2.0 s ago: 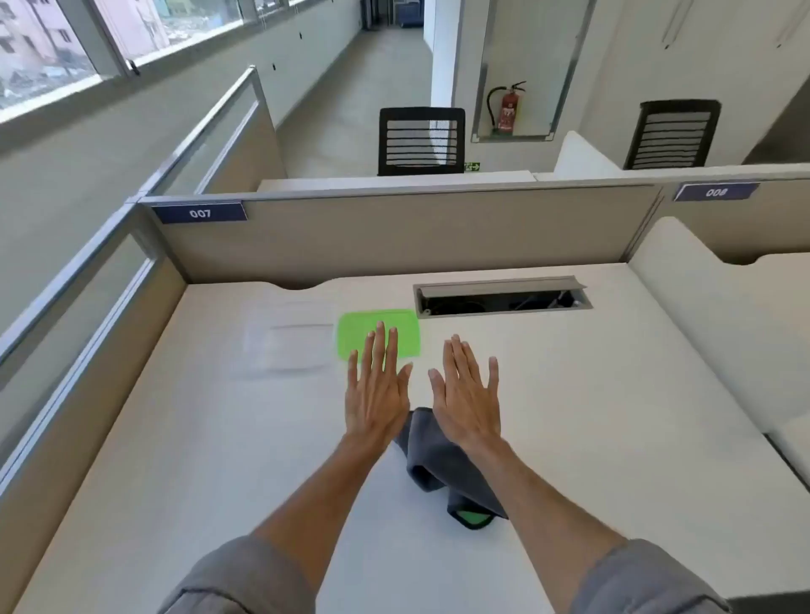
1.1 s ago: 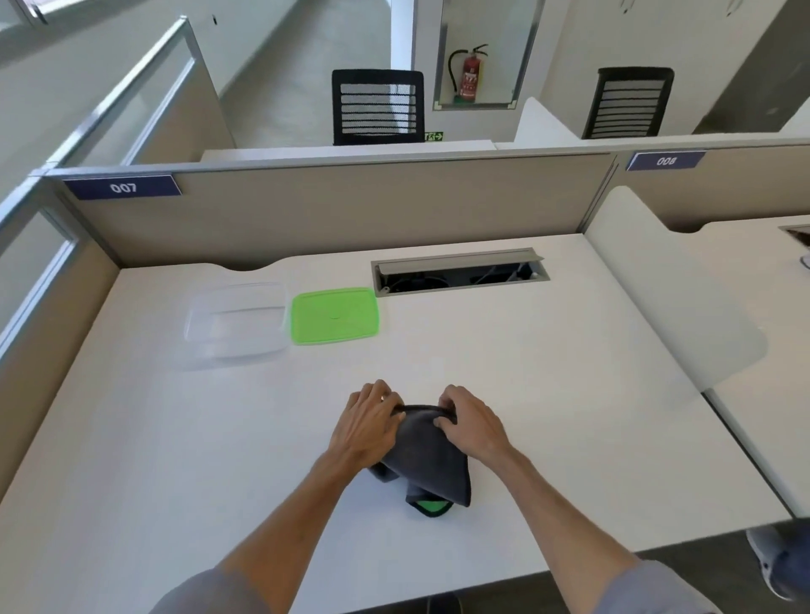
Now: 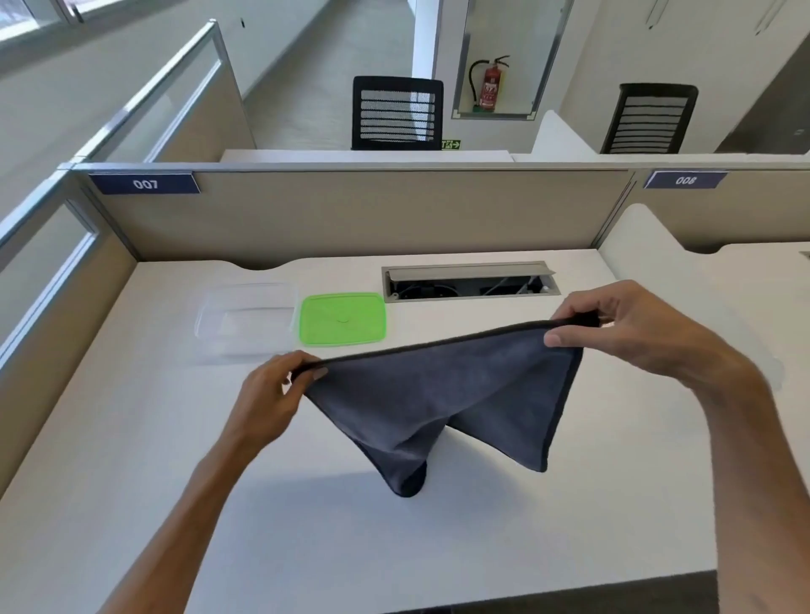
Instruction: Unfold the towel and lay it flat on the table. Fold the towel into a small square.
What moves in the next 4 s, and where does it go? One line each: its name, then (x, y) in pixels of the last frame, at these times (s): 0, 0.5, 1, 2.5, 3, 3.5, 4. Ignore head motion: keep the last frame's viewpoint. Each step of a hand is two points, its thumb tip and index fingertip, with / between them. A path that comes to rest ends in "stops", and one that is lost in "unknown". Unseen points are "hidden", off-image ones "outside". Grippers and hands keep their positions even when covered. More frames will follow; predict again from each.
dark gray and green towel: (445, 392) (429, 368) (431, 298) (423, 404) (416, 391) stops
left hand: (316, 372)/(321, 372) (316, 297)/(320, 295) (303, 264)/(309, 257) (339, 387)/(341, 382) (335, 361)/(336, 359) (337, 360)/(331, 356) (384, 388)/(373, 365)
right hand: (548, 339)/(555, 341) (535, 298)/(529, 292) (567, 274)/(562, 264) (505, 380)/(495, 375) (487, 353)/(481, 348) (484, 357)/(491, 341) (443, 390)/(446, 365)

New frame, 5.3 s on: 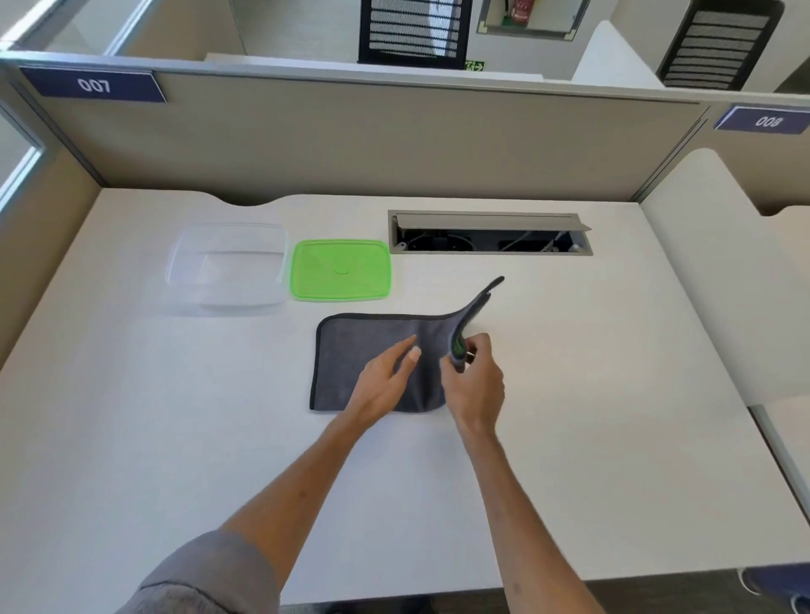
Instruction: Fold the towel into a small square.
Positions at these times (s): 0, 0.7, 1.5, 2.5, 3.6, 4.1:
dark gray and green towel: (399, 358) (361, 356) (365, 358) (374, 373) (384, 377) (378, 365)
left hand: (416, 349)/(416, 339) (330, 346)/(323, 330) (359, 360)/(354, 327) (334, 352)/(332, 336) (343, 356)/(330, 350) (351, 350)/(329, 317)
right hand: (449, 361)/(461, 356) (340, 401)/(351, 371) (385, 370)/(399, 337) (418, 379)/(434, 374) (418, 364)/(422, 359) (406, 348)/(406, 341)

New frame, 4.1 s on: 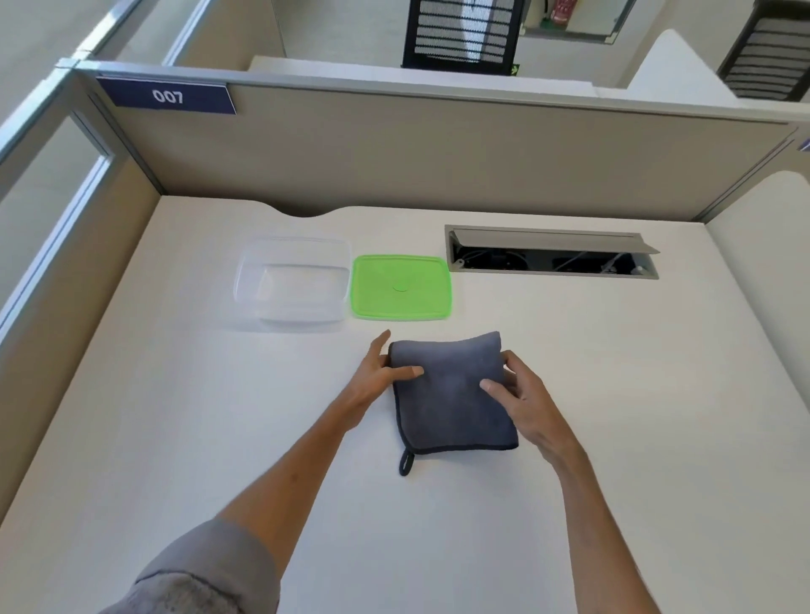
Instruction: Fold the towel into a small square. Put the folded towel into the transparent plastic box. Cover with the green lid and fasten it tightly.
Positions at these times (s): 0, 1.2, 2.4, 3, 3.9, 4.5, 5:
dark gray and green towel: (452, 394) (290, 247) (289, 267) (294, 268) (287, 268) stops
green plastic lid: (400, 287) (400, 287) (400, 287) (400, 287) (404, 298) (381, 317) (308, 275)
left hand: (421, 376)/(393, 338) (256, 236)/(257, 230) (266, 255)/(276, 239) (273, 261)/(277, 241) (346, 341)/(375, 312) (353, 302)/(349, 290) (260, 254)/(243, 250)
right hand: (484, 379)/(484, 372) (343, 253)/(342, 248) (337, 258)/(323, 247) (336, 265)/(322, 244) (401, 332)/(392, 326) (404, 277)/(393, 254) (366, 268)/(370, 266)

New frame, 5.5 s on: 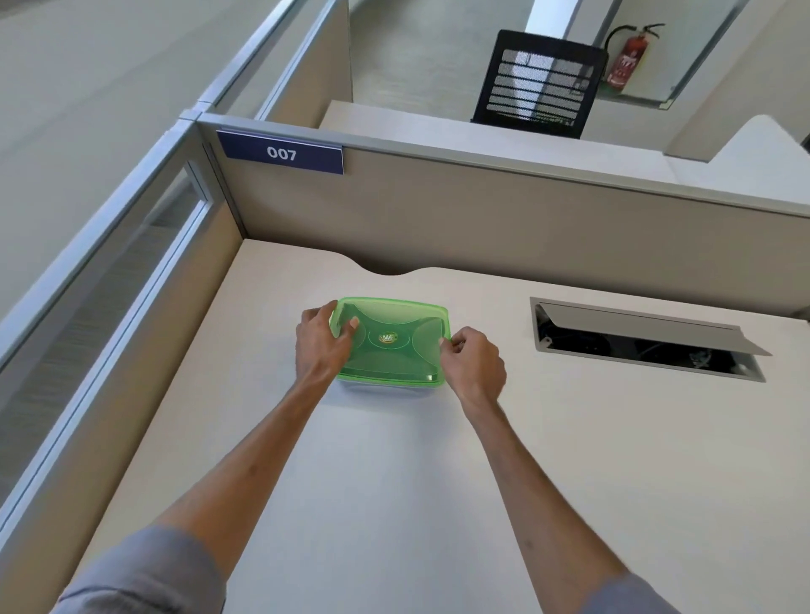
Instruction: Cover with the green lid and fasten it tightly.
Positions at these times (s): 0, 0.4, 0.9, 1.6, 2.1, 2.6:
left hand: (353, 319)/(334, 302) (355, 314)/(333, 304) (340, 312)/(340, 318) (337, 305)/(338, 318) (340, 307)/(338, 317) (347, 306)/(331, 308)
right hand: (447, 340)/(453, 349) (447, 339)/(449, 350) (448, 337)/(453, 359) (441, 310)/(449, 325) (450, 319)/(451, 336) (458, 340)/(462, 340)

